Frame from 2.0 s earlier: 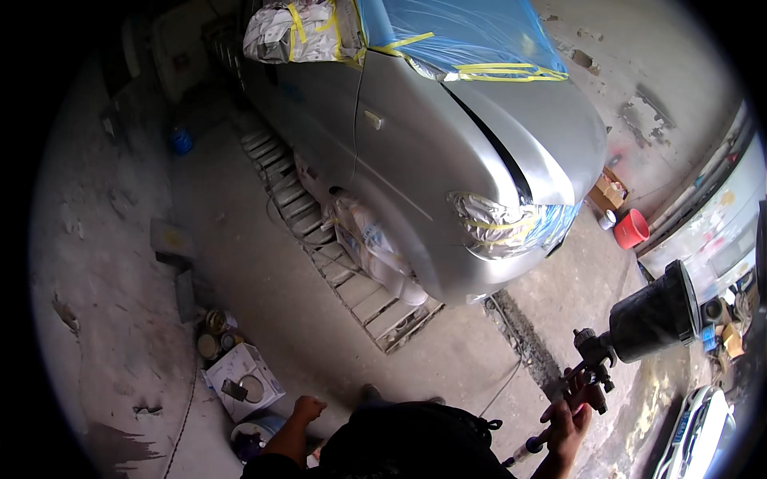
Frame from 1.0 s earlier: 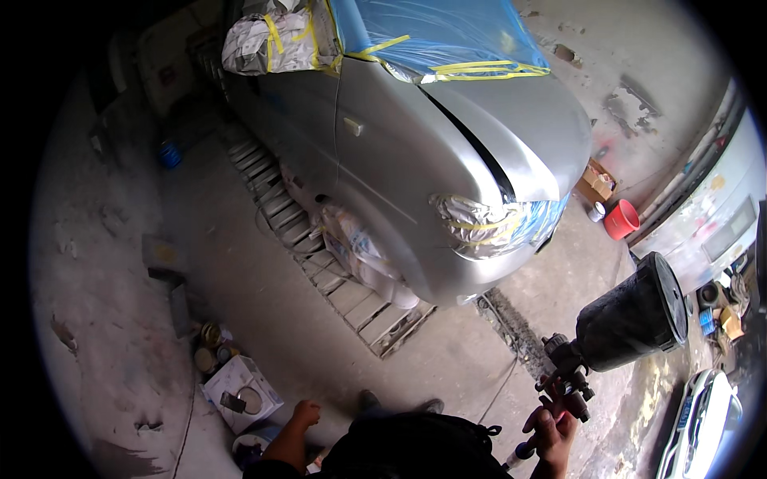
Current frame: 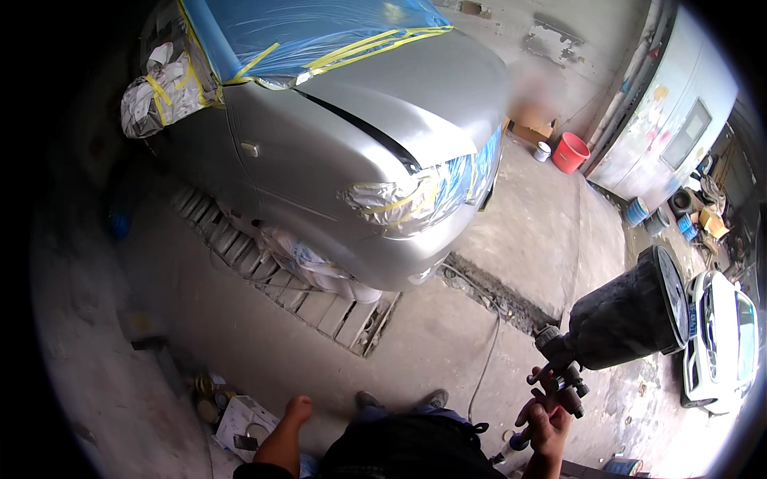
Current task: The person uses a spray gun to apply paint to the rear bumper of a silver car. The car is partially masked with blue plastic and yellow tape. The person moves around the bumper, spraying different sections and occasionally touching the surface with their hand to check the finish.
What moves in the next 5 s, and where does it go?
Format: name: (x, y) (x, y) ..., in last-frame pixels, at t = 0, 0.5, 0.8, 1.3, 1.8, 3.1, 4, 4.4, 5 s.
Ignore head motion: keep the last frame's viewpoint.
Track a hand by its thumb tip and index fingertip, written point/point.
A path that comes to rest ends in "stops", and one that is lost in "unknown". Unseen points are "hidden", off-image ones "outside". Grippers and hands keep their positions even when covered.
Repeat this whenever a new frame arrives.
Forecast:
spray gun with black paint cup: (585, 340) (628, 369) (639, 373) (622, 309) (589, 250) (573, 227) (566, 204) (563, 203) (564, 195)
left hand: (313, 402)/(315, 402) (456, 346)/(459, 340) (545, 361)/(551, 337) (353, 406)/(352, 410) (375, 385)/(381, 392) (449, 155)/(481, 166) (472, 186)/(465, 186) (442, 171)/(431, 136) (450, 167)/(432, 133)
right hand: (538, 408)/(546, 376) (584, 418)/(594, 393) (598, 419)/(606, 393) (593, 362)/(595, 340) (556, 307)/(560, 285) (565, 271)/(563, 269) (557, 251)/(548, 240) (554, 249)/(550, 246) (553, 239)/(547, 229)

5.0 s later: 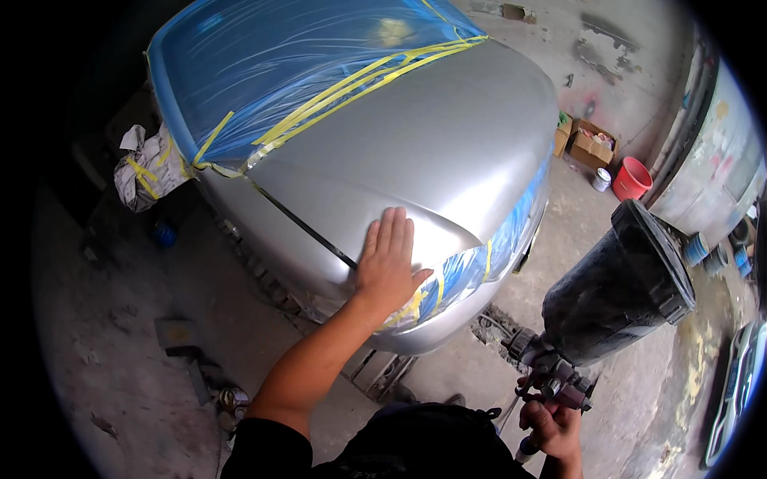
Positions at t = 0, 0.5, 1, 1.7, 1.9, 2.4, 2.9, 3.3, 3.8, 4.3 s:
spray gun with black paint cup: (578, 333) (577, 335) (576, 327) (579, 327) (575, 325) (578, 330) (577, 339) (583, 345) (593, 352) (595, 377)
left hand: (428, 267)/(404, 219) (341, 194)/(303, 168) (296, 181)/(263, 163) (323, 191)/(279, 173) (406, 258)/(375, 208) (456, 258)/(436, 211) (421, 252)/(391, 206) (450, 288)/(461, 250) (456, 301)/(449, 260) (414, 378)/(422, 359)
right hand: (532, 406)/(535, 381) (534, 403)/(534, 383) (533, 400)/(532, 380) (535, 398)/(535, 381) (535, 395)/(535, 379) (534, 399)/(538, 390) (538, 403)/(539, 384) (546, 411)/(544, 395) (552, 417)/(553, 414) (528, 445)/(543, 414)

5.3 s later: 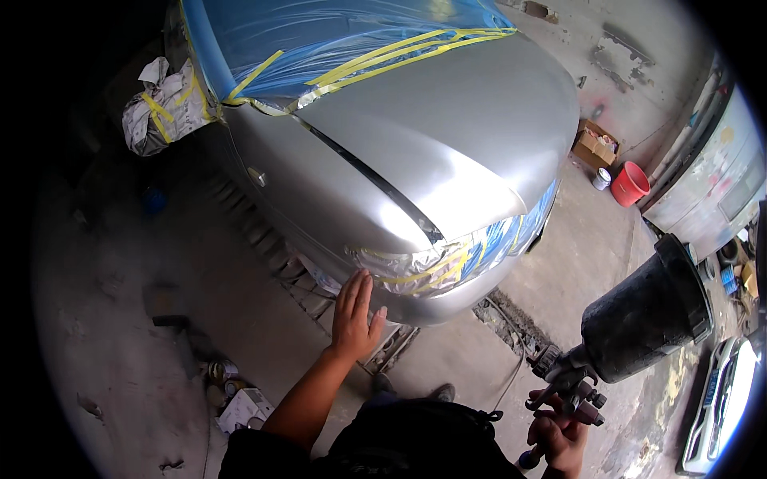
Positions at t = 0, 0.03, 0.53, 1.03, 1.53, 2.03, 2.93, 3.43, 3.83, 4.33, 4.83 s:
spray gun with black paint cup: (604, 352) (604, 350) (597, 364) (590, 377) (590, 376) (588, 371) (580, 372) (590, 372) (589, 352) (571, 356) (563, 350)
left hand: (381, 308)/(370, 277) (380, 300)/(365, 268) (384, 243)/(358, 203) (418, 275)/(414, 230) (362, 201)/(335, 163) (342, 178)/(316, 145) (323, 161)/(294, 132) (368, 224)/(342, 184) (417, 241)/(379, 202) (307, 188)/(286, 188) (300, 187)/(283, 183)
right hand: (544, 421)/(555, 390) (543, 420)/(554, 390) (533, 427)/(545, 398) (526, 432)/(535, 407) (529, 433)/(538, 409) (523, 435)/(533, 410) (516, 435)/(523, 411) (522, 431)/(534, 406) (522, 424)/(531, 397) (506, 421)/(516, 402) (490, 428)/(496, 414)

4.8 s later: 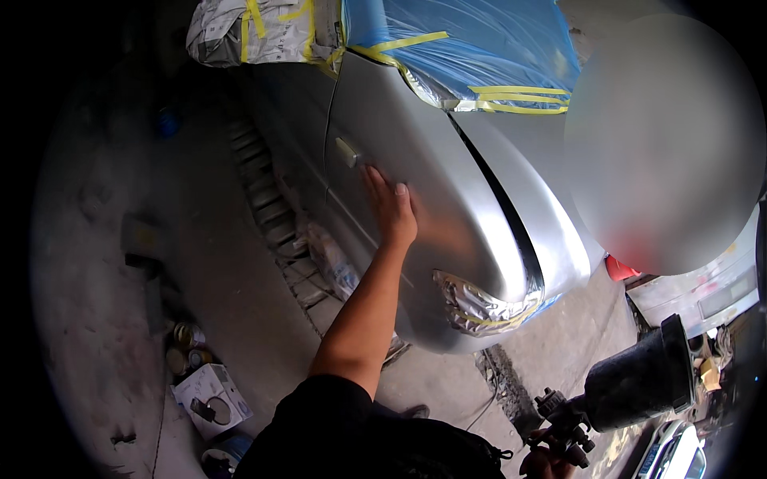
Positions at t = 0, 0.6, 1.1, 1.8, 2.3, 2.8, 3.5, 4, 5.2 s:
spray gun with black paint cup: (599, 402) (604, 416) (652, 418) (659, 393) (668, 400) (672, 389) (684, 374) (695, 358) (675, 355)
left hand: (400, 188)/(369, 171) (515, 297)/(498, 250) (402, 396)/(400, 374) (337, 418)/(330, 415) (337, 417)/(330, 414) (340, 415)/(332, 412) (342, 403)/(337, 402) (329, 398)/(327, 401) (359, 410)/(354, 413)
right hand: (532, 459)/(534, 448) (534, 468)/(544, 447) (591, 466)/(613, 441) (616, 453)/(608, 431) (623, 446)/(625, 434) (627, 447)/(629, 422) (641, 439)/(647, 414) (651, 424)/(652, 407) (649, 406)/(647, 395)

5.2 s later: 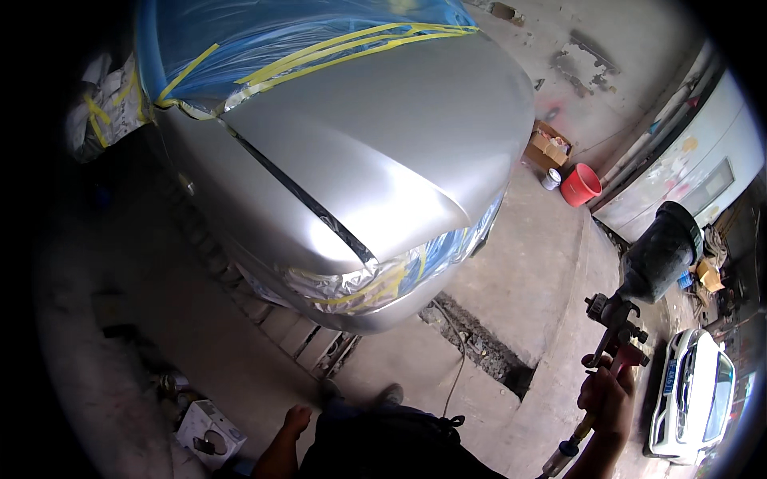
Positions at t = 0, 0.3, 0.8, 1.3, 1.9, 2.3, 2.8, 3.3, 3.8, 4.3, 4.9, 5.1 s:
spray gun with black paint cup: (633, 290) (616, 301) (622, 303) (567, 364) (629, 336) (606, 293) (482, 146) (622, 384) (613, 361) (115, 98) (523, 457) (532, 448)
left hand: (310, 409)/(309, 413) (312, 407)/(310, 408) (311, 414)/(309, 415) (312, 414)/(309, 415) (308, 410)/(305, 411) (276, 396)/(275, 397) (262, 386)/(263, 389) (268, 394)/(267, 395) (267, 389)/(266, 387) (224, 369)/(225, 369) (228, 367)/(229, 365) (230, 369)/(231, 368)
right hand: (603, 370)/(601, 351) (584, 383)/(584, 350) (586, 369)/(578, 360) (530, 416)/(520, 406) (574, 405)/(588, 378) (512, 428)/(539, 382) (392, 397)/(429, 337) (556, 449)/(574, 425) (521, 460)/(548, 424) (91, 326)/(149, 259) outside outside

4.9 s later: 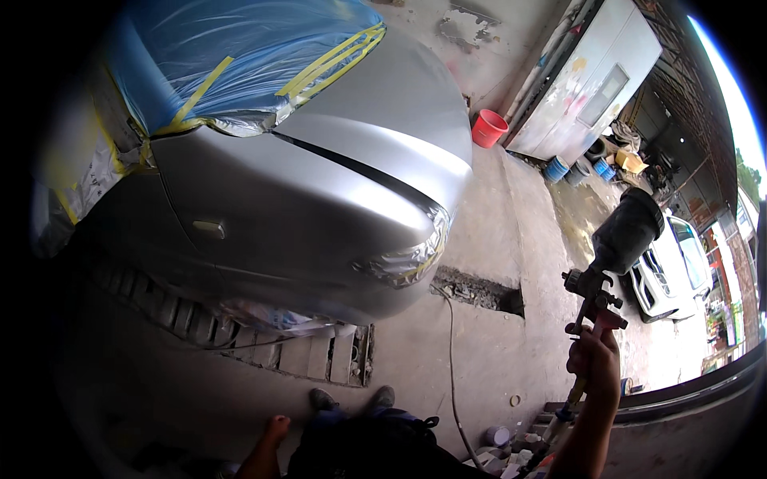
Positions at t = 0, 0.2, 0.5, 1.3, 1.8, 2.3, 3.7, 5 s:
spray gun with black paint cup: (606, 263) (600, 272) (594, 252) (586, 291) (554, 344) (453, 301) (508, 391) (116, 158)
left hand: (291, 418)/(287, 418) (296, 419)/(293, 418) (306, 424)/(304, 423) (314, 429)/(309, 430) (286, 428)/(284, 428) (245, 420)/(244, 419) (247, 428)/(243, 425) (255, 407)/(254, 406)
right hand: (587, 332)/(584, 323) (582, 331)/(579, 325) (584, 327)/(565, 313) (551, 353)/(551, 337) (485, 408)/(495, 380) (352, 426)/(378, 385) (408, 448)/(418, 438) (154, 396)/(166, 356)

